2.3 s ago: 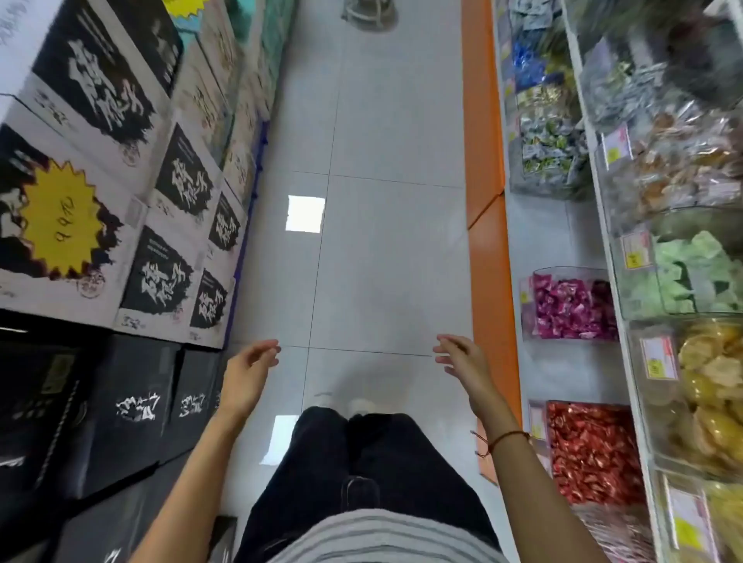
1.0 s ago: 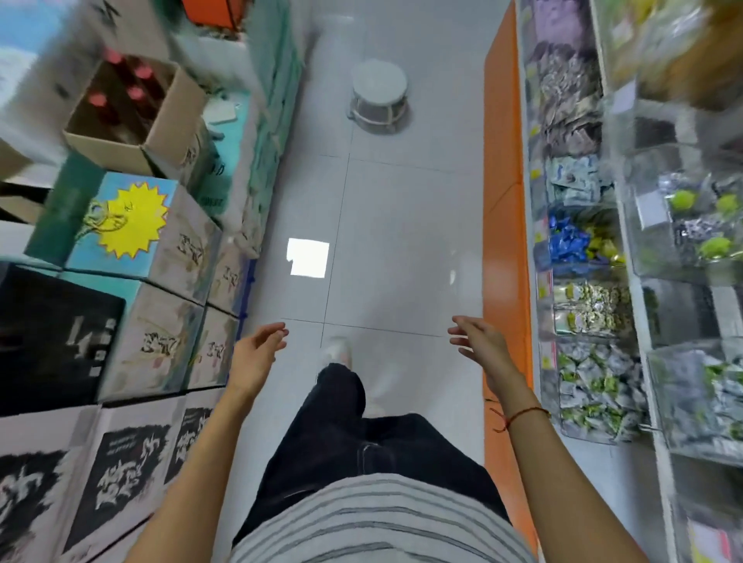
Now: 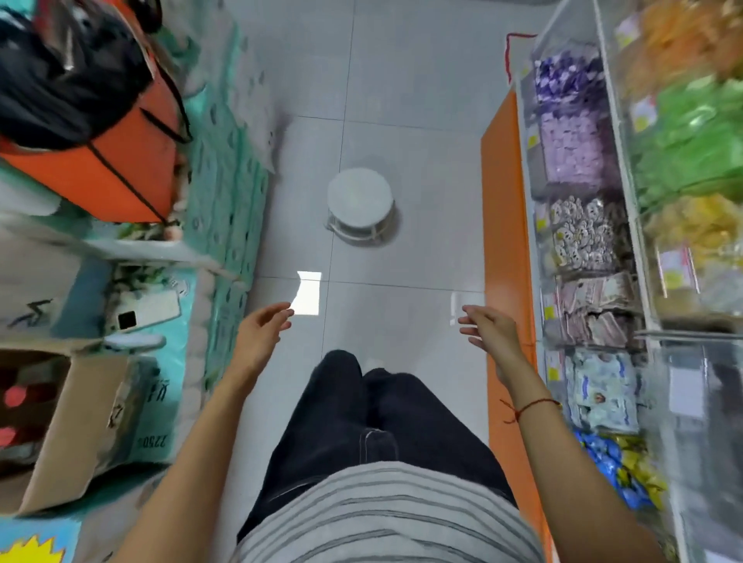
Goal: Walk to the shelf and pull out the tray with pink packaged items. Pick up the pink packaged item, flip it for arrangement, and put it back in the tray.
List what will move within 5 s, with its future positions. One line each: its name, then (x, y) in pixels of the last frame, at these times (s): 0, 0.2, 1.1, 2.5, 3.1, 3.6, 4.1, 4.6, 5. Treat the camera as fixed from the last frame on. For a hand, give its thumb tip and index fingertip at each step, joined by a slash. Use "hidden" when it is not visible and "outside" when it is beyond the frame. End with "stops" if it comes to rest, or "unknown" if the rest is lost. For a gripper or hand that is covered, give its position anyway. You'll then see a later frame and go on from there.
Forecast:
clear tray of pink snack packets: (571, 149) (571, 149) (571, 149) (564, 149) (565, 149) (564, 144) (540, 137) (542, 139) (544, 150)
left hand: (287, 311)/(292, 305) (299, 235)/(303, 230) (462, 25)/(465, 30) (547, 116)/(560, 111) (557, 111)/(553, 117) (561, 104)/(550, 107) (532, 108)/(550, 103) (536, 118)/(547, 107) (536, 125)/(553, 115)
right hand: (469, 311)/(461, 309) (463, 231)/(457, 233) (556, 89)/(550, 92) (559, 187)/(586, 181) (566, 185)/(579, 186) (576, 179)/(578, 182) (529, 151)/(557, 150) (519, 168)/(542, 161) (538, 127)/(546, 129)

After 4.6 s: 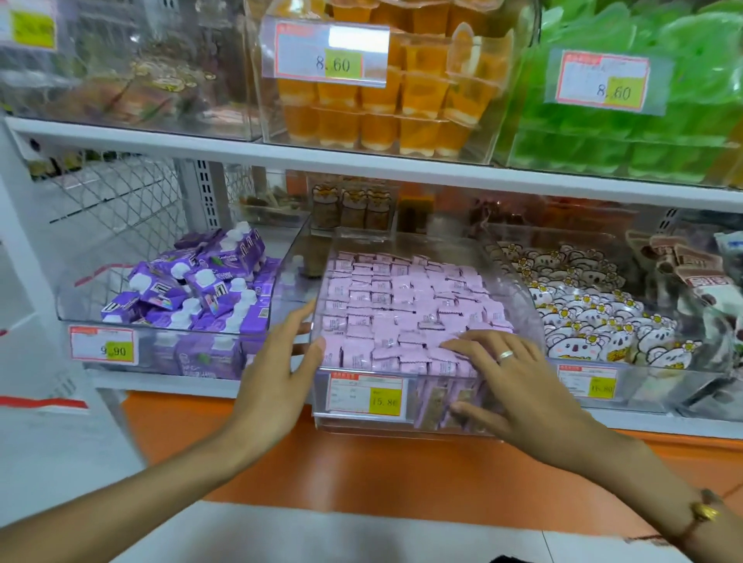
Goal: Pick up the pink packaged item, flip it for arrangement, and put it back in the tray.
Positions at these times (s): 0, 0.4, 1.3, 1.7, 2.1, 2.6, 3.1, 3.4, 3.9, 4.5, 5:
clear tray of pink snack packets: (412, 334) (431, 337) (439, 340) stops
pink snack packet: hidden hidden (350, 282) (354, 292) (369, 284) (339, 318) (356, 352) (355, 358) hidden hidden hidden
pink snack packet: hidden hidden hidden hidden hidden hidden hidden hidden hidden (382, 352) (374, 280)
left hand: (325, 337)/(326, 299) (343, 343)/(343, 295) (369, 326)/(347, 278) (333, 293)/(370, 304) (334, 287)/(363, 295) (331, 308)/(325, 279) (357, 354)/(364, 335) (359, 355)/(348, 351) (378, 337)/(385, 326) (388, 336)/(387, 337) (340, 246)/(349, 242)
right hand: (449, 411)/(444, 349) (386, 333)/(381, 319) (395, 235)/(387, 242) (376, 268)/(378, 251) (389, 271)/(385, 266) (358, 359)/(366, 339) (362, 358)/(366, 336) (372, 357)/(366, 331) (402, 358)/(393, 346) (400, 355)/(394, 347) (391, 335)/(399, 299)

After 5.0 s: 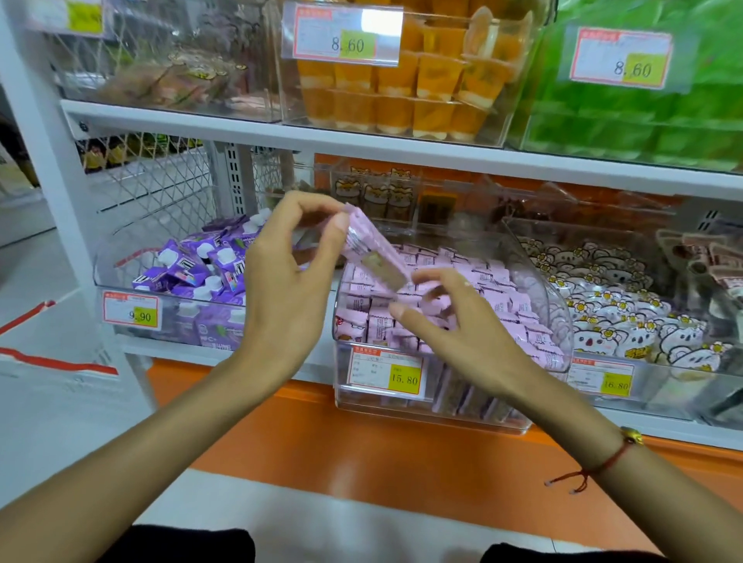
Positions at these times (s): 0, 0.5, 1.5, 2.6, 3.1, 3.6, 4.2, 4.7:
pink snack packet: (376, 252) (384, 273) (430, 280) (382, 332) hidden hidden hidden hidden
pink snack packet: hidden hidden hidden hidden (412, 337) (445, 284) (415, 281) (417, 280)
left hand: (343, 216)/(352, 212) (336, 241)/(353, 252) (358, 333)/(369, 315) (383, 321)/(388, 306) (384, 320)/(397, 316) (391, 315)/(401, 296) (395, 269)/(407, 289) (406, 292)/(395, 257)
right hand: (390, 306)/(403, 277) (414, 291)/(409, 272) (457, 266)/(461, 259) (389, 332)/(380, 319) (409, 329)/(410, 324) (494, 241)/(484, 249) (447, 251)/(428, 262) (441, 280)/(437, 250)

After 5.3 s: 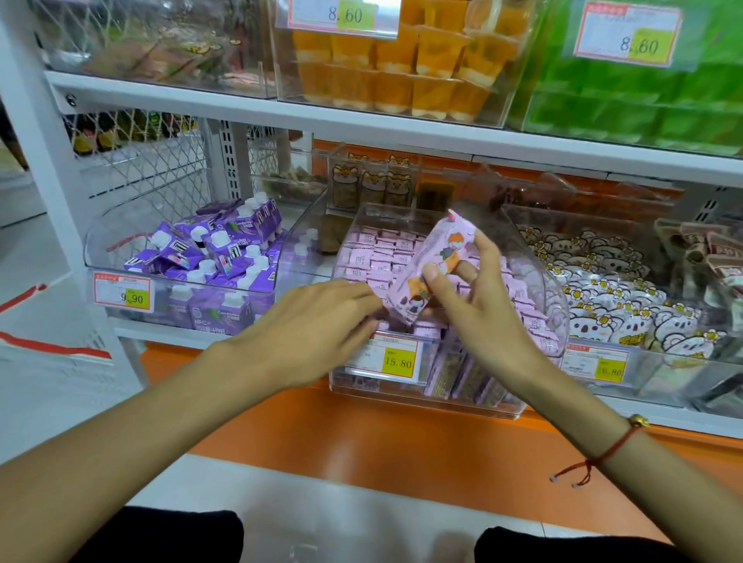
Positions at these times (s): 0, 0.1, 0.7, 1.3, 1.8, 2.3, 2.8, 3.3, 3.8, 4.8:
pink snack packet: (430, 267) (428, 262) (406, 320) hidden hidden hidden hidden hidden hidden hidden
pink snack packet: (445, 368) (445, 368) (445, 368) (451, 362) (469, 276) (437, 257) (431, 266) (478, 251) (436, 317) (441, 358)
left hand: (386, 315)/(381, 312) (381, 311)/(383, 304) (388, 309)/(407, 276) (406, 314)/(412, 311) (410, 310)/(414, 298) (421, 262)/(419, 248) (408, 238)/(412, 247) (421, 330)/(437, 314) (405, 317)/(405, 318) (436, 320)/(439, 317)
right hand: (428, 266)/(455, 222) (422, 270)/(468, 205) (415, 324)/(408, 300) (433, 308)/(435, 307) (516, 228)/(508, 236) (497, 241)/(478, 252) (429, 278)/(430, 243) (473, 252)/(496, 226) (434, 307)/(451, 287) (443, 310)/(445, 310)

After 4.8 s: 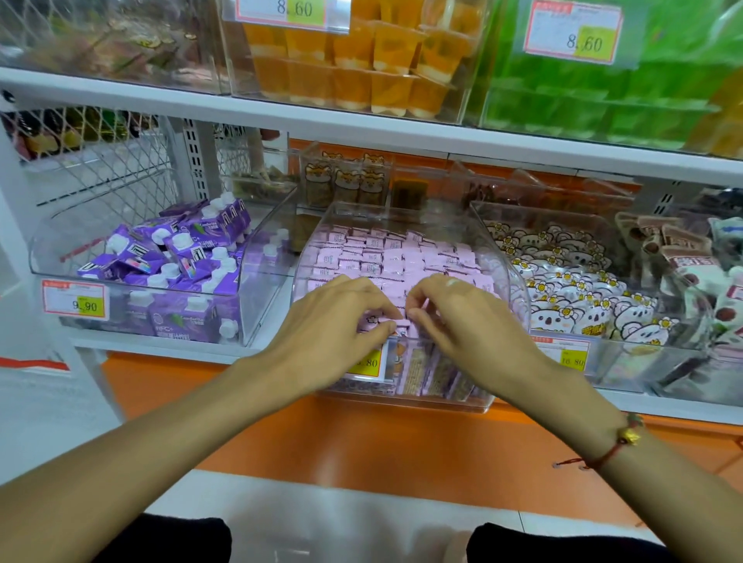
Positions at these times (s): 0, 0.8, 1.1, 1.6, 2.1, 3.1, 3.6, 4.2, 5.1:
pink snack packet: (414, 360) (419, 338) (461, 268) (429, 271) (466, 272) (471, 263) (422, 351) (421, 367) (421, 367)
pink snack packet: (439, 373) (439, 373) (439, 373) (439, 373) (439, 373) (439, 373) (439, 373) (439, 373) (469, 302)
left hand: (401, 318)/(404, 314) (396, 320)/(402, 313) (399, 317)/(404, 306) (407, 270)/(407, 260) (397, 267)/(400, 261) (393, 315)/(402, 307) (392, 316)/(399, 309) (422, 328)/(434, 309) (422, 323)/(433, 316)
right hand: (408, 307)/(409, 307) (424, 291)/(424, 291) (515, 222)/(508, 232) (479, 244)/(473, 249) (461, 268)/(463, 255) (468, 260)/(505, 233) (426, 323)/(422, 300) (454, 319)/(452, 302) (494, 254)/(490, 257)

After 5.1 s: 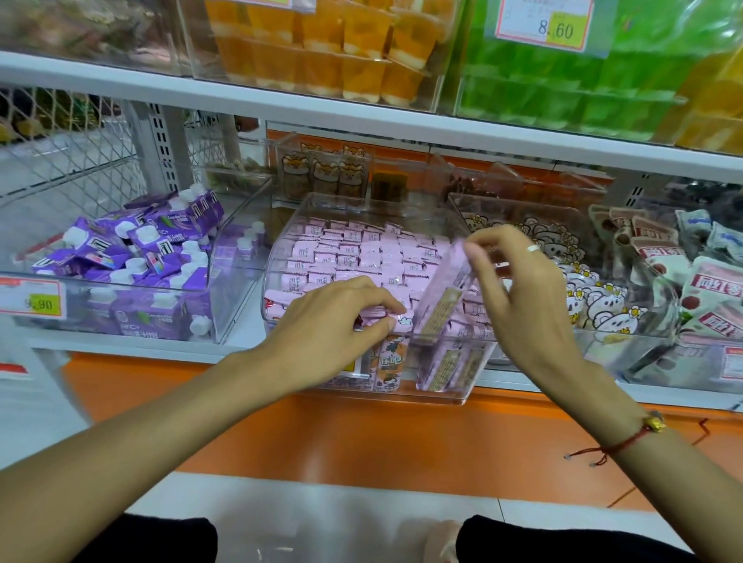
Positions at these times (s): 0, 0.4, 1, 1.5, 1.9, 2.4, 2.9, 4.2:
pink snack packet: (442, 294) (441, 271) (420, 279) (460, 265) (434, 321) (422, 356) stops
pink snack packet: (441, 366) (441, 366) (441, 366) (441, 366) (441, 366) (441, 366) (441, 366) (446, 282)
left hand: (397, 316)/(409, 308) (431, 311)/(420, 232) (410, 248)/(415, 268) (409, 320)/(414, 308) (403, 316)/(407, 305) (401, 314)/(413, 295) (413, 319)/(435, 309) (436, 263)/(409, 259)
right hand: (469, 245)/(465, 248) (502, 247)/(486, 254) (415, 297)/(417, 256) (452, 263)/(489, 209) (438, 301)/(429, 265) (430, 325)/(414, 300) (453, 310)/(458, 308) (431, 299)/(427, 253)

